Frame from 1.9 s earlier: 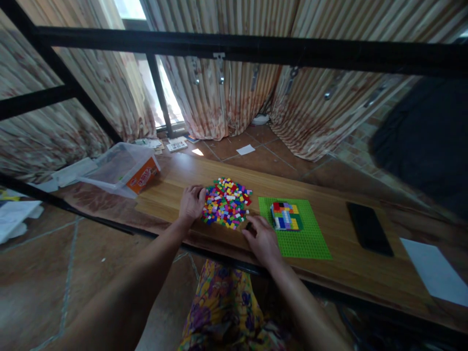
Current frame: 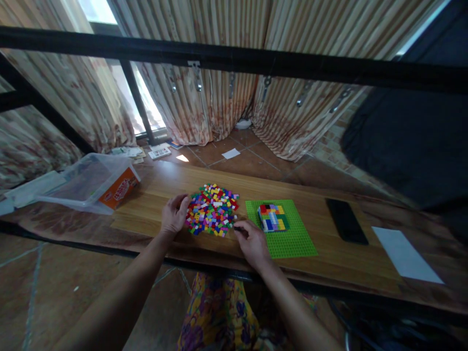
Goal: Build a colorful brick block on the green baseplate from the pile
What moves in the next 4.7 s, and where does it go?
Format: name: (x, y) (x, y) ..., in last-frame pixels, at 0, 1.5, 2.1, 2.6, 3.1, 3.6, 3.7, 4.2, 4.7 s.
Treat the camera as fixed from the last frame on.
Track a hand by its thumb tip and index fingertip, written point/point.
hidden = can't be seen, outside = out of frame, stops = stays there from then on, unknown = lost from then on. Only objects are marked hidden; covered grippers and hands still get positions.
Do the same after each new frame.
green baseplate with brick block: (280, 228) (283, 228) (288, 255) (285, 254) (283, 253) (287, 252) (287, 253) (286, 246) (286, 246)
black brick: (235, 227) hidden (304, 243) (285, 224) (283, 224) (294, 220) (300, 228) (289, 256) (291, 254)
left hand: (188, 199)/(189, 197) (281, 243)/(263, 224) (275, 259)/(262, 243) (268, 254)/(259, 247) (268, 252)/(259, 246) (269, 249)/(262, 250) (271, 248)/(265, 251) (295, 254)/(286, 249) (295, 252)/(287, 243)
right hand: (237, 231)/(232, 228) (284, 243)/(281, 222) (305, 246)/(299, 238) (288, 226)/(280, 222) (285, 225)/(279, 222) (296, 224)/(292, 219) (302, 231)/(296, 228) (293, 265)/(286, 256) (295, 263)/(289, 254)

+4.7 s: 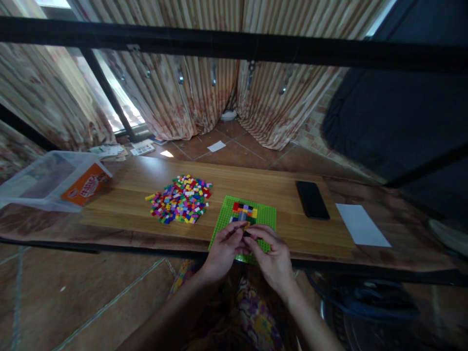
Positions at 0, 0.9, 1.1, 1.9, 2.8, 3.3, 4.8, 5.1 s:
green baseplate with brick block: (244, 225) (248, 232) (248, 234) (249, 234) (250, 221) stops
black brick: (245, 232) (255, 212) (251, 209) (252, 210) (253, 198) stops
left hand: (246, 230)/(247, 224) (238, 221)/(238, 211) (234, 211)/(237, 200) (242, 222)/(249, 209) (185, 245)/(187, 226) (160, 227)/(148, 211) (157, 211)/(147, 202) (164, 203)/(155, 194)
right hand: (249, 240)/(245, 233) (258, 218)/(255, 215) (253, 211)/(252, 210) (251, 210)/(252, 210) (255, 219)/(261, 199) (214, 204)/(209, 199) (207, 204)/(204, 202) (210, 195)/(209, 193)

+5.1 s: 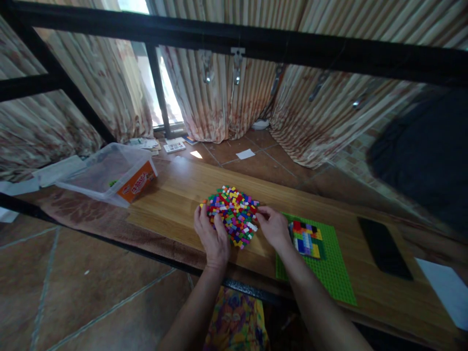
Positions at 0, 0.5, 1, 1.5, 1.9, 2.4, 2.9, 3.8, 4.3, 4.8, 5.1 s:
red brick: hidden hidden hidden hidden (240, 198) (319, 246) (336, 253) (283, 240) (259, 235) stops
long white brick: (252, 227) (252, 227) (252, 227) (252, 227) (252, 227) (252, 227) (252, 227) (252, 227) (260, 225) (273, 246) (270, 240)
left hand: (217, 216)/(207, 204) (215, 219)/(208, 205) (215, 219)/(209, 207) (215, 219)/(209, 207) (214, 218)/(209, 206) (216, 216)/(211, 206) (215, 215)/(209, 207) (198, 222)/(199, 213) (200, 231)/(203, 220) (201, 208)/(201, 211) (200, 209)/(201, 209)
right hand: (258, 213)/(256, 210) (253, 213)/(249, 210) (241, 199)/(234, 199) (238, 206)/(234, 202) (237, 202)/(237, 200) (318, 252)/(311, 240) (339, 257)/(334, 247) (260, 233)/(257, 228) (264, 228)/(258, 224) (277, 248)/(272, 239) (272, 245)/(269, 236)

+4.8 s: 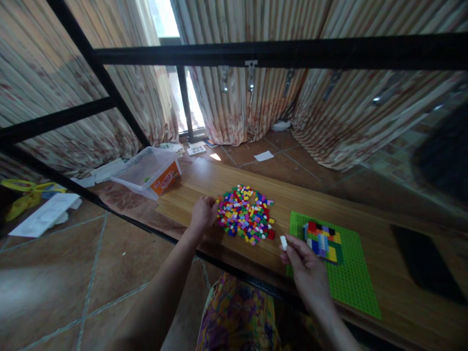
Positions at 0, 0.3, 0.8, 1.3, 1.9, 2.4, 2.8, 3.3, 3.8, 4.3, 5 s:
long white brick: (284, 243) (281, 237) (276, 240) (272, 235) (273, 237) (280, 241) (288, 245) (345, 260) (348, 253) (336, 234) (335, 234)
small pale lilac brick: hidden hidden hidden hidden hidden hidden hidden hidden (253, 202) (297, 243) hidden
left hand: (217, 204)/(217, 206) (216, 204)/(217, 205) (217, 202)/(218, 203) (230, 208)/(234, 205) (239, 203)/(241, 206) (241, 203)/(242, 207) (239, 205)/(241, 209) (240, 202)/(239, 204) (257, 207)/(255, 205) (299, 244)/(301, 236) (329, 253)/(332, 236)
right hand: (287, 245)/(284, 237) (283, 242)/(281, 234) (278, 245)/(276, 237) (275, 242)/(270, 232) (278, 243)/(272, 233) (285, 248)/(280, 239) (293, 252)/(288, 242) (351, 267)/(345, 259) (357, 259)/(348, 252) (347, 237)/(336, 235) (345, 236)/(335, 235)

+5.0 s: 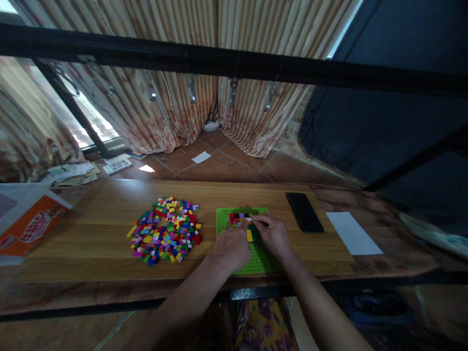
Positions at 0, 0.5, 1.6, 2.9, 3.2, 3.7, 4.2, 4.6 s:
left hand: (244, 241)/(247, 223) (245, 244)/(247, 224) (240, 236)/(242, 226) (150, 243)/(146, 230) (131, 248)/(112, 240) (140, 234)/(132, 226) (174, 265)/(145, 244) (181, 255)/(148, 238)
right hand: (254, 220)/(249, 221) (254, 221)/(247, 220) (254, 222)/(253, 223) (264, 244)/(263, 244) (209, 263)/(204, 257) (202, 242)/(196, 233) (205, 227)/(201, 225) (204, 228)/(200, 228)

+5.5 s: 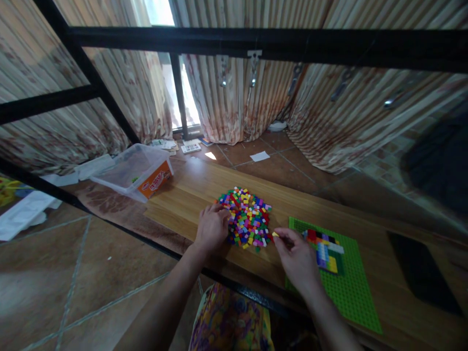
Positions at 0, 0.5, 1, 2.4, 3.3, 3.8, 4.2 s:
small yellow brick: (275, 235) (279, 241) (315, 242) (338, 235) (335, 236) (333, 278) (365, 287)
left hand: (225, 218)/(231, 217) (228, 216)/(229, 216) (227, 212)/(228, 213) (254, 259)/(247, 258) (296, 263)/(295, 264) (333, 276)/(329, 269) (366, 285)/(359, 276)
right hand: (277, 236)/(274, 233) (282, 245)/(278, 237) (321, 246)/(312, 236) (340, 236)/(329, 233) (335, 236)/(326, 237) (354, 287)/(338, 270) (377, 295)/(361, 284)

